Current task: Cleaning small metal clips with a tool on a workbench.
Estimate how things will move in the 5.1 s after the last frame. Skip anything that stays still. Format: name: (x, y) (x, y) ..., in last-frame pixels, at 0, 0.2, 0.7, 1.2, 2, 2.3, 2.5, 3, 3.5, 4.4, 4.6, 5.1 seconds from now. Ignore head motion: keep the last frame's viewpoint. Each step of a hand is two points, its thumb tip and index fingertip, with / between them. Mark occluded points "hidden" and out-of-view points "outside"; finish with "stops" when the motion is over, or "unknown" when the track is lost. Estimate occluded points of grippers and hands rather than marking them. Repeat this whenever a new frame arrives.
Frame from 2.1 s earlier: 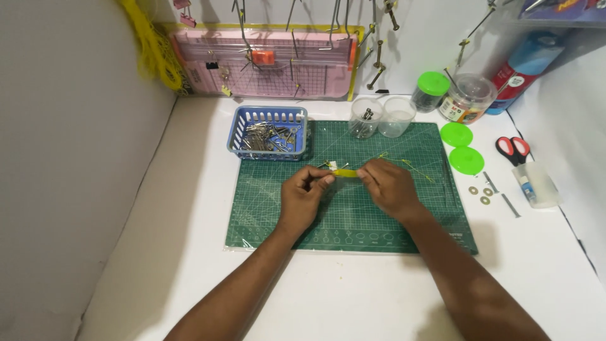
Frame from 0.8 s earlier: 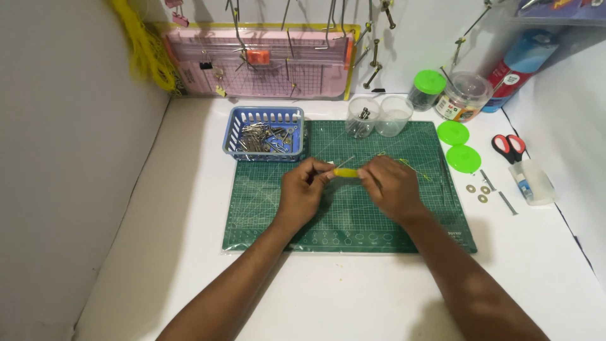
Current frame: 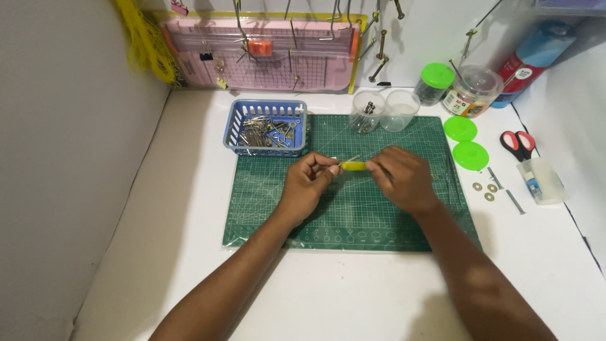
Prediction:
yellow-green toothbrush: (363, 166) (384, 155) (372, 165) (361, 170) (366, 170) (382, 157) (359, 172) (376, 161) (369, 163) (355, 174) (375, 160) (370, 166)
long thin metal bolt: (348, 161) (344, 161) (344, 164) (351, 166) (339, 169) (344, 167) (341, 167) (344, 166) (340, 166) (344, 169) stops
left hand: (334, 169)/(337, 165) (334, 172)/(331, 168) (337, 174)/(333, 171) (339, 178)/(335, 174) (333, 177)/(329, 174) (334, 176)/(330, 175) (330, 173)/(328, 173) (331, 171)/(330, 174) (328, 170)/(328, 171) (333, 175)/(332, 174) stops
right hand: (368, 163)/(373, 165) (389, 152)/(394, 155) (377, 160)/(382, 162) (366, 167)/(372, 167) (371, 168)/(375, 166) (388, 153)/(389, 159) (363, 170)/(367, 171) (381, 158)/(383, 159) (374, 159)/(380, 162) (358, 171)/(365, 171) (376, 160)/(381, 162) (376, 163)/(380, 163)

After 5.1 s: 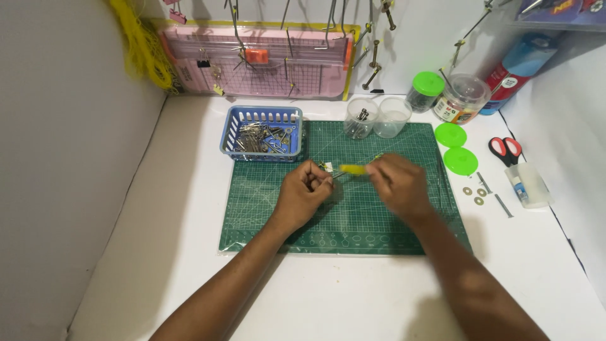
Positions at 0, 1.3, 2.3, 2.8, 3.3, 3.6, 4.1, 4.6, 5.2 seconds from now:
yellow-green toothbrush: (363, 170) (366, 175) (363, 171) (368, 169) (376, 168) (374, 174) (378, 173) (355, 171) (375, 159)
long thin metal bolt: (338, 176) (338, 180) (336, 177) (337, 173) (344, 175) (345, 182) (349, 178) (342, 161) (341, 169)
left hand: (332, 182)/(326, 182) (332, 186)/(325, 187) (328, 182)/(327, 183) (326, 178)/(325, 179) (330, 182)/(329, 182) (335, 185)/(334, 184) (343, 195)/(342, 170) (329, 174)/(328, 171) (334, 181)/(330, 178)
right hand: (368, 168)/(373, 168) (371, 171)/(376, 172) (367, 170)/(370, 167) (372, 166)/(376, 168) (360, 177)/(362, 161) (354, 185)/(358, 178) (360, 181)/(361, 173) (361, 167)/(361, 155) (379, 159)/(383, 153)

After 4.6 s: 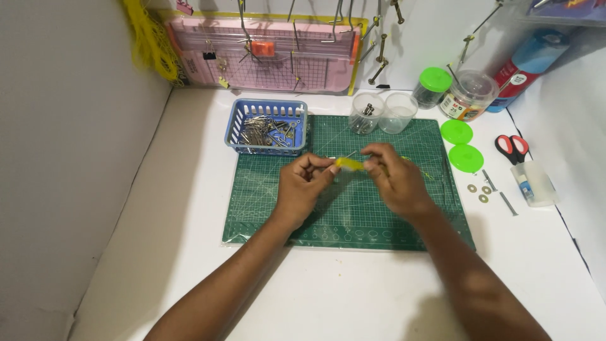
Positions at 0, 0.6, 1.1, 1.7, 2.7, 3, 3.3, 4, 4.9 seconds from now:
yellow-green toothbrush: (361, 167) (381, 155) (367, 165) (378, 156) (367, 167) (375, 160) (372, 162) (372, 162) (380, 165)
long thin metal bolt: (347, 156) (347, 164) (340, 168) (348, 166) (340, 167) (342, 164) (340, 166) (339, 166) (336, 159)
right hand: (367, 163)/(367, 151) (385, 155)/(389, 149) (374, 163)/(376, 157) (383, 156)/(384, 146) (372, 167)/(375, 157) (380, 158)/(383, 148) (377, 161)/(378, 150) (378, 160)/(376, 150) (385, 163)/(385, 157)

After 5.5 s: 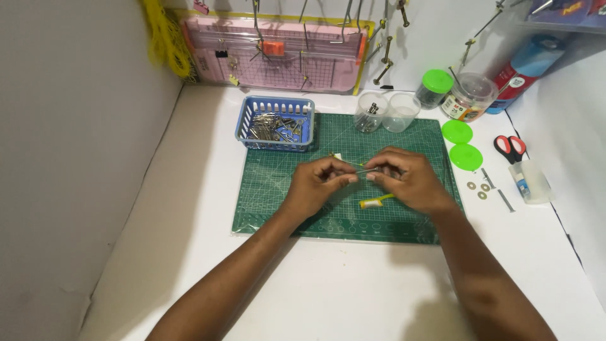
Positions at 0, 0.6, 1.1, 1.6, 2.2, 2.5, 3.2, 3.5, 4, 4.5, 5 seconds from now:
long thin metal bolt: (363, 171) (362, 172) (360, 174) (364, 172) (362, 168) (406, 153) (400, 163) (393, 170) (383, 170) stops
yellow string with white tag: (361, 164) (361, 164) (361, 164) (361, 164) (361, 164) (361, 164) (361, 164) (411, 154) (393, 154) (387, 157) (390, 159)
left hand: (353, 180)/(353, 172) (350, 183)/(350, 172) (352, 178)/(352, 170) (353, 179)/(353, 170) (348, 173)/(349, 167) (346, 189)/(347, 179) (347, 180)/(355, 165) (364, 174)/(367, 166) (368, 169)/(370, 163) (365, 169)/(371, 162) (368, 172)/(368, 168)
right hand: (368, 180)/(367, 168) (371, 180)/(366, 167) (371, 174)/(368, 180) (370, 180)/(371, 175) (373, 172)/(370, 171) (407, 160)/(408, 154) (400, 168)/(403, 165) (394, 173)/(395, 168) (386, 174)/(386, 168) (384, 174)/(384, 169) (381, 175)/(381, 170)

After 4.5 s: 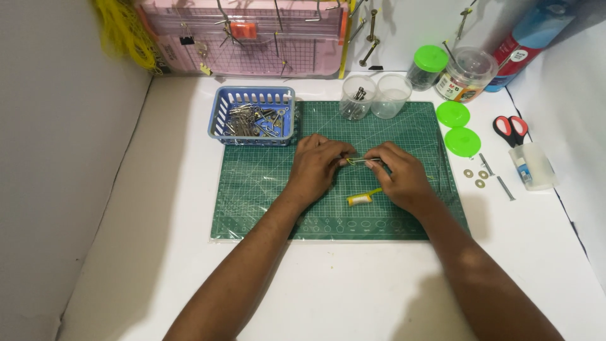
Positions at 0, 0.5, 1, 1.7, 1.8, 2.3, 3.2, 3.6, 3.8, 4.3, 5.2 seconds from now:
long thin metal bolt: (364, 160) (363, 161) (366, 161) (369, 156) (370, 159) (357, 162) (359, 160) (363, 161) (365, 160) (359, 167) (340, 148)
yellow string with white tag: (353, 161) (358, 163) (361, 162) (361, 156) (360, 156) (356, 156) (359, 161) (367, 164) (371, 165) (373, 177) (373, 164)
left hand: (348, 160)/(353, 152) (351, 163)/(351, 159) (350, 161)/(350, 157) (348, 162)/(346, 155) (347, 161)/(346, 155) (347, 161)/(345, 155) (348, 165)/(348, 159) (341, 161)/(343, 149) (352, 181)/(350, 160) (353, 178)/(352, 168) (337, 157)/(340, 145)
right hand: (368, 164)/(368, 158) (365, 166)/(365, 159) (367, 165)/(365, 158) (371, 160)/(365, 153) (371, 162)/(369, 155) (357, 175)/(359, 147) (358, 171)/(361, 151) (360, 168)/(363, 150) (363, 166)/(366, 152) (364, 165)/(369, 151) (334, 189)/(335, 176)

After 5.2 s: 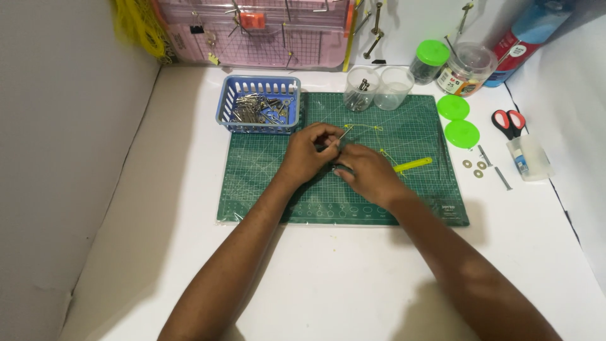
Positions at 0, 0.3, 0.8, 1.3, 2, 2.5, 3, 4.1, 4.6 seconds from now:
long thin metal bolt: (342, 135) (341, 134) (339, 131) (342, 134) (356, 154) (358, 155) (354, 148) (352, 144) (344, 133)
yellow string with white tag: (377, 129) (377, 124) (374, 123) (378, 130) (396, 143) (396, 144) (392, 142) (357, 138) (375, 129)
flat metal washer: (467, 164) (467, 164) (467, 164) (467, 164) (467, 164) (466, 157) (461, 142) (362, 140) (349, 128)
left hand: (338, 144)/(341, 132) (337, 142)/(339, 132) (335, 141)/(337, 132) (341, 143)/(340, 137) (353, 162)/(355, 154) (353, 162)/(355, 154) (350, 157)/(349, 148) (347, 152)/(348, 143) (340, 142)/(339, 133)
right hand: (335, 174)/(336, 163) (336, 173)/(339, 164) (340, 166)/(345, 159) (409, 151)/(406, 145) (462, 168)/(466, 161) (459, 157)/(464, 156) (452, 147)/(457, 144) (368, 140)/(361, 135) (396, 130)/(390, 129)

